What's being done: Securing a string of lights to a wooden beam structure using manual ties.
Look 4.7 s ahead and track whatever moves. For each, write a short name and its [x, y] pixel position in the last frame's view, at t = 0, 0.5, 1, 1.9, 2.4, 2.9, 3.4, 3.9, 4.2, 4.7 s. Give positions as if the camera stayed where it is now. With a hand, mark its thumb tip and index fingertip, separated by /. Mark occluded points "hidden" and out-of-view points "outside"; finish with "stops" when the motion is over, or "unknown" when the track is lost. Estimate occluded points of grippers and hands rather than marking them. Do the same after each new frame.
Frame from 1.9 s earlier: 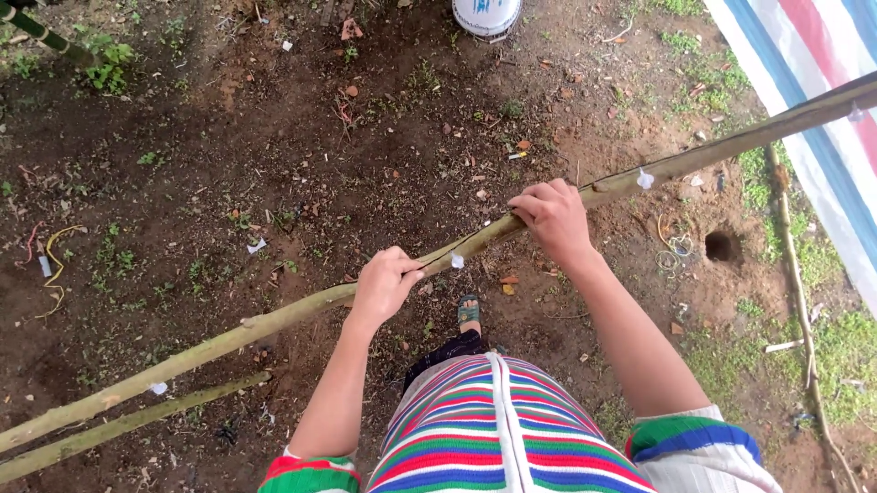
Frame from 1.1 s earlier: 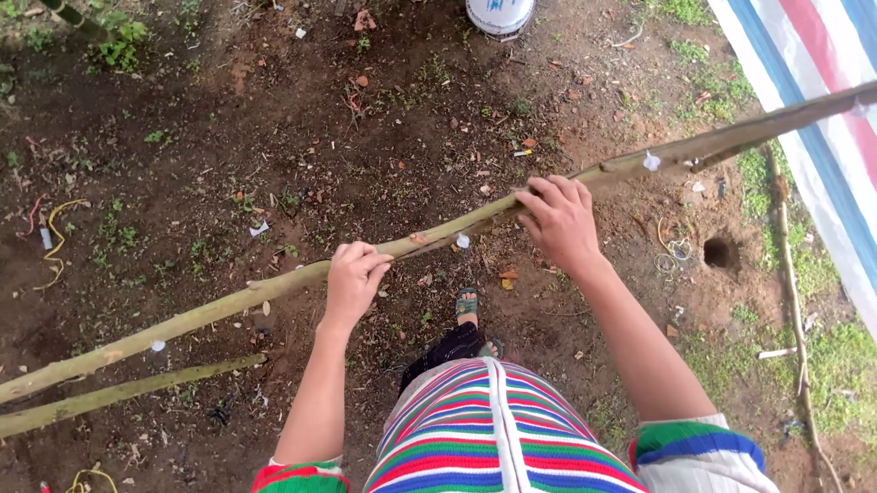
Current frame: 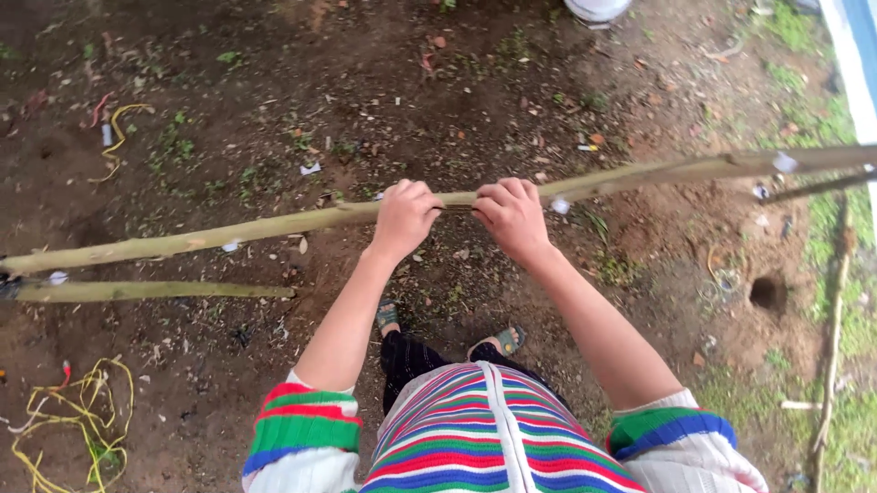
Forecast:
black wire string of lights with white bulbs: [458, 207] [414, 210] [400, 209] [398, 207] [536, 187] [536, 187] [536, 187] [536, 187] outside outside
left hand: [439, 211]/[440, 207] [356, 203]/[361, 203] [348, 200]/[366, 198] [321, 219]/[333, 196] [513, 220]/[526, 195] [691, 139]/[691, 126] outside outside outside outside
right hand: [470, 213]/[476, 207] [420, 213]/[421, 210] [385, 213]/[393, 216] [399, 223]/[400, 210] [562, 290]/[569, 271] [665, 339]/[667, 327] [832, 285]/[833, 273] outside outside outside

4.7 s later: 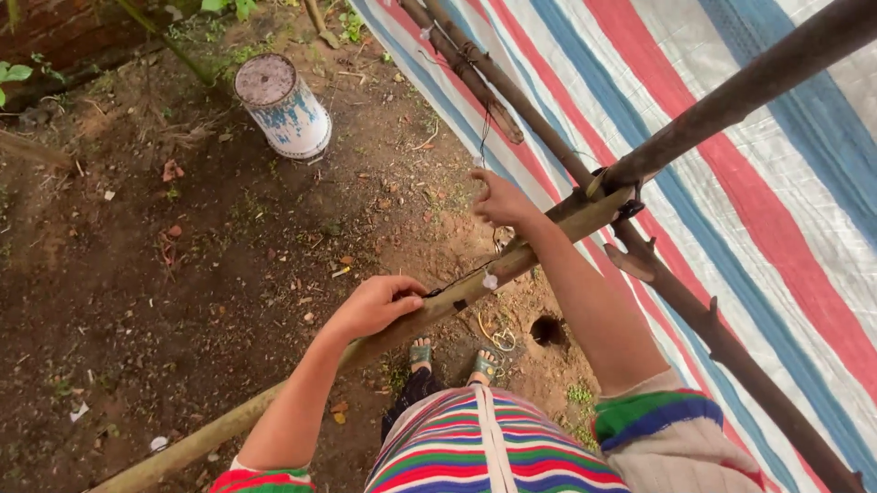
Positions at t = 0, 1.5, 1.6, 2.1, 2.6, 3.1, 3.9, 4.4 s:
black wire string of lights with white bulbs: [486, 266] [537, 262] [541, 262] [541, 263] [572, 258] [590, 245] stops
left hand: [420, 299]/[428, 291] [458, 293]/[457, 290] [458, 293]/[456, 290] [502, 252]/[500, 249] [617, 204]/[613, 199] [627, 188]/[635, 183] [623, 201]/[637, 191] [631, 197]/[643, 190]
right hand: [476, 212]/[473, 176] [658, 205]/[666, 193] [663, 210]/[673, 199] [661, 221]/[671, 213] [654, 226]/[669, 228] [635, 218]/[655, 224] [637, 218]/[658, 220] [634, 224]/[656, 214]

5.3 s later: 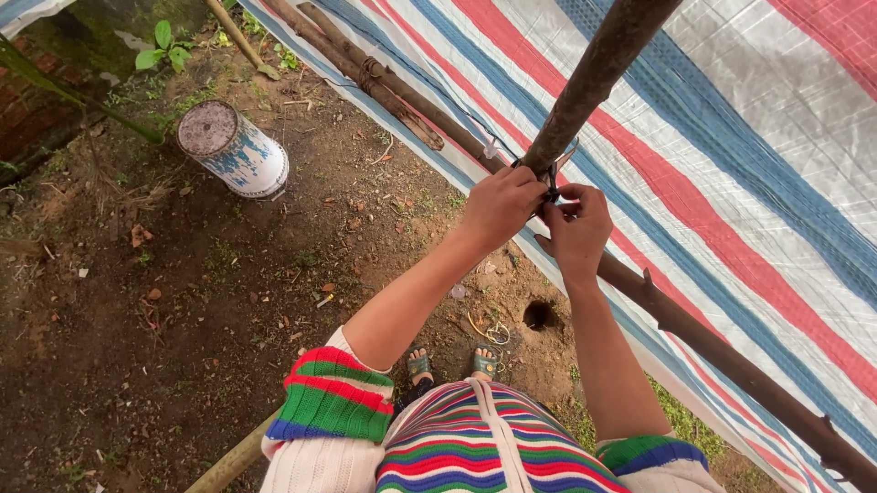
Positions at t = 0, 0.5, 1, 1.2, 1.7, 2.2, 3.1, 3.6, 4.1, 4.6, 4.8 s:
black wire string of lights with white bulbs: [543, 208] [564, 197] [546, 196] [537, 202] [532, 187] [532, 193] [530, 241] [522, 246] [523, 238] [513, 244] [511, 249]
left hand: [544, 194]/[544, 190] [563, 182]/[562, 192] [517, 237]/[524, 201] [501, 223]/[502, 195] [506, 153]/[489, 122] [528, 229]/[519, 218] [508, 267]/[512, 275] [498, 291]/[500, 282] [457, 124]/[453, 124] [432, 93]/[434, 81] [425, 121]/[425, 115]
right hand: [551, 200]/[562, 191] [570, 197]/[574, 182] [566, 191]/[566, 183] [561, 190]/[562, 182] [563, 202]/[564, 191] [553, 200]/[556, 186] [554, 203]/[553, 190] [538, 203]/[537, 193] [542, 211]/[543, 206] stops

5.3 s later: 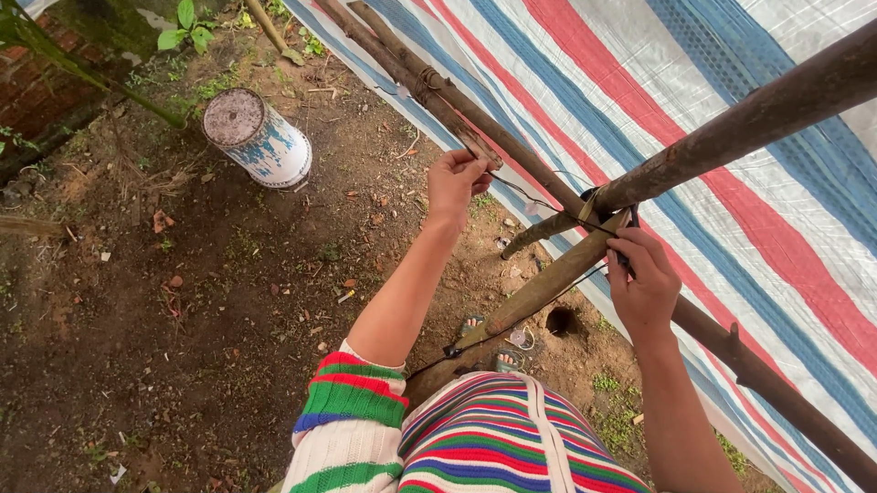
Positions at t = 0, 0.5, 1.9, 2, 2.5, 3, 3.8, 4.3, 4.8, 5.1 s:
black wire string of lights with white bulbs: [573, 283] [579, 286] [585, 277] [586, 277] [594, 269] [593, 274] [549, 307] [540, 307] [542, 299] [543, 299]
left hand: [482, 162]/[475, 155] [520, 183]/[508, 176] [581, 265]/[588, 246] [577, 271]/[586, 249] [576, 277]/[568, 282] [572, 294]/[573, 281] [432, 366]/[427, 354] [413, 361]/[412, 360] [448, 364]/[443, 356] [449, 345]/[445, 343]
right hand: [611, 250]/[610, 244] [627, 255]/[637, 235] [620, 252]/[639, 226] [619, 251]/[638, 227] [608, 253]/[635, 223] [616, 258]/[636, 224] [622, 267]/[640, 231] [632, 260]/[646, 226] [639, 247]/[638, 230] [639, 244]/[637, 229]

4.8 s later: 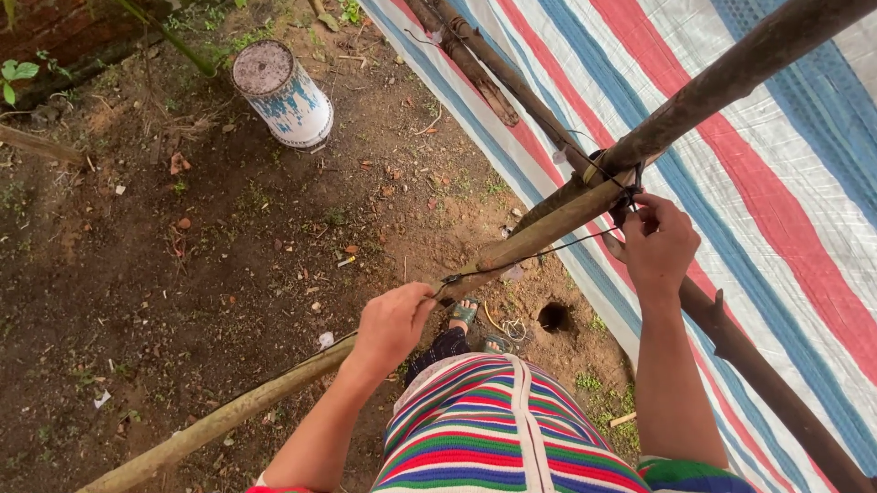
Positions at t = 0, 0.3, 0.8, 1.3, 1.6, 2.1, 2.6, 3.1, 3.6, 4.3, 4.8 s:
black wire string of lights with white bulbs: [534, 255] [535, 254] [529, 259] [528, 255] [532, 251] [525, 255] [499, 255] [467, 259] [461, 266] [468, 259] [471, 259]
strip of black tape: [451, 279] [451, 279] [451, 281] [454, 281] [453, 283] [443, 287] [451, 272] [438, 271] [431, 274] [441, 269] [442, 270]
left hand: [433, 303]/[430, 297] [437, 285]/[433, 284] [453, 294]/[446, 279] [455, 275]/[451, 278] [454, 283]/[458, 263] [449, 282]/[452, 273] [446, 265]/[451, 263] [446, 266]/[451, 268] [448, 269]/[454, 262] [450, 288]/[452, 247] [447, 279]/[454, 272]
right hand: [637, 218]/[639, 200] [637, 215]/[637, 199] [632, 218]/[640, 203] [635, 210]/[639, 200] [631, 208]/[636, 200] [630, 210]/[636, 198] [526, 254]/[520, 248] [457, 261]/[458, 256] [452, 261]/[449, 262] [459, 255]/[468, 251] [466, 255]/[464, 248]

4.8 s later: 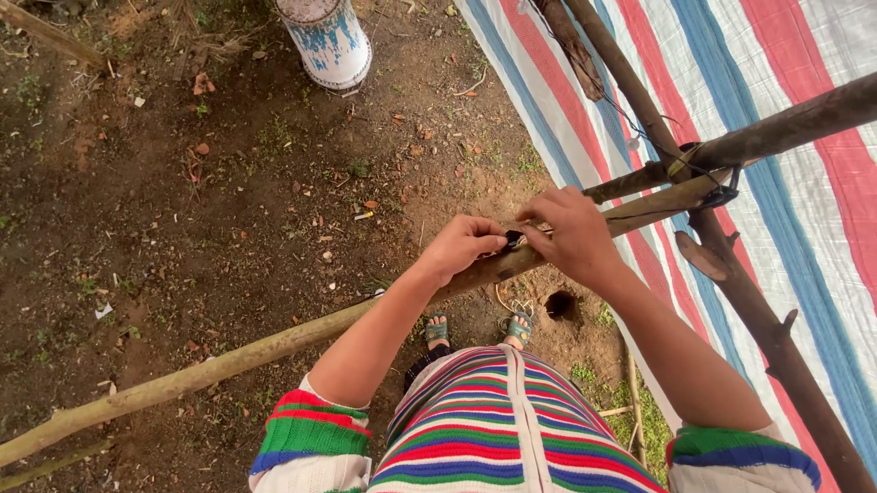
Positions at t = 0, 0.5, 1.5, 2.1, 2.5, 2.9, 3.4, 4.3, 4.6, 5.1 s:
black wire string of lights with white bulbs: [529, 234] [528, 235] [530, 229] [538, 253] [566, 242] stops
strip of black tape: [513, 240] [511, 239] [523, 240] [518, 257] [520, 260] [518, 259] [509, 259] [514, 273] stops
left hand: [504, 251]/[511, 244] [508, 249]/[513, 246] [510, 250]/[511, 244] [503, 261]/[507, 248] [505, 270]/[512, 263] [519, 256]/[517, 240] [509, 247]/[514, 240] [516, 267]/[520, 263] [517, 269]/[515, 275] [512, 273]/[511, 277]
right hand: [525, 228]/[524, 221] [516, 233]/[521, 232] [545, 230]/[544, 239] [539, 270]/[540, 267] [542, 270]/[539, 271] [536, 274]/[537, 272] [504, 273]/[510, 268] [519, 287]/[523, 289] [522, 288]/[525, 289] [525, 296]/[529, 293]

